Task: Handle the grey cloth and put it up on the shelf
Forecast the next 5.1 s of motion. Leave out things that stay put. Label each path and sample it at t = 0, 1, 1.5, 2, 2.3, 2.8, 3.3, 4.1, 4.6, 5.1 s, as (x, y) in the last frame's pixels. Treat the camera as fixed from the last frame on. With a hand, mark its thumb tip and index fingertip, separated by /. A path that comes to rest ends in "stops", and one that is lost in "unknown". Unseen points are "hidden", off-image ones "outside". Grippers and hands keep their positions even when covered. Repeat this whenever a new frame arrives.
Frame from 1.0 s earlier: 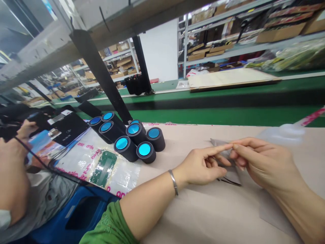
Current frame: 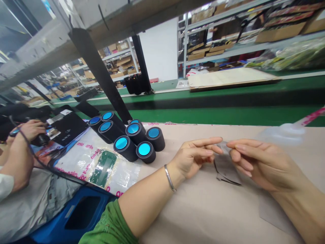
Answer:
left hand: (215, 154)/(222, 141) (210, 148)/(206, 143) (222, 151)/(208, 141) (224, 152)/(207, 143) (225, 152)/(211, 144) (228, 157)/(220, 139) (219, 151)/(208, 131) (226, 155)/(213, 135) (230, 166)/(226, 140) (223, 153)/(210, 131)
right hand: (236, 151)/(228, 147) (224, 164)/(223, 174) (226, 155)/(221, 155) (223, 154)/(221, 153) (225, 153)/(222, 155) (227, 149)/(227, 152) (237, 148)/(225, 144) (227, 147)/(224, 150) (231, 148)/(233, 150) (234, 147)/(227, 146)

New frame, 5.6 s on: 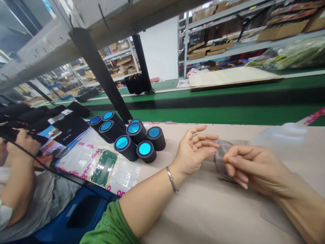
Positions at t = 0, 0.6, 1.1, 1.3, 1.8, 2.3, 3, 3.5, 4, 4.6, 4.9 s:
crumpled grey cloth: (222, 156) (222, 163) (222, 154) (223, 155) (232, 155) (228, 154) (230, 156) (226, 158) (225, 159) (221, 157) (222, 160)
left hand: (221, 150)/(206, 129) (223, 149)/(204, 129) (232, 156)/(207, 131) (236, 157)/(208, 132) (228, 154)/(208, 131) (234, 157)/(211, 135) (208, 157)/(212, 132) (204, 150)/(205, 146) (221, 147)/(216, 150) (231, 151)/(216, 154) (229, 152)/(216, 155)
right hand: (225, 160)/(223, 163) (224, 152)/(229, 157) (221, 152)/(225, 156) (224, 150)/(227, 158) (235, 151)/(231, 153) (229, 158)/(234, 158) (241, 153)/(232, 155) (235, 154)/(226, 159) (238, 155)/(228, 160) (221, 158)/(218, 161) (228, 153)/(224, 163)

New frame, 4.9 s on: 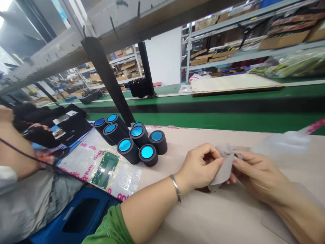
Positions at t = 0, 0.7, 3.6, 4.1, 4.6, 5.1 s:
crumpled grey cloth: (224, 166) (206, 164) hidden hidden hidden hidden
left hand: (231, 159)/(217, 161) (205, 158)/(216, 158) unknown
right hand: (229, 159)/(225, 170) (210, 157)/(210, 156) (223, 157)/(218, 162) (236, 160)/(225, 165) (234, 160)/(233, 172) (234, 159)/(239, 174)

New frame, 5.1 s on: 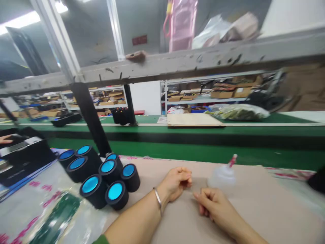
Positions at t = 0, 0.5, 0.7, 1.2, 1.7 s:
left hand: (194, 174)/(189, 173) (200, 177)/(195, 179) (204, 186)/(197, 177) (204, 185)/(199, 183) (205, 186)/(200, 183)

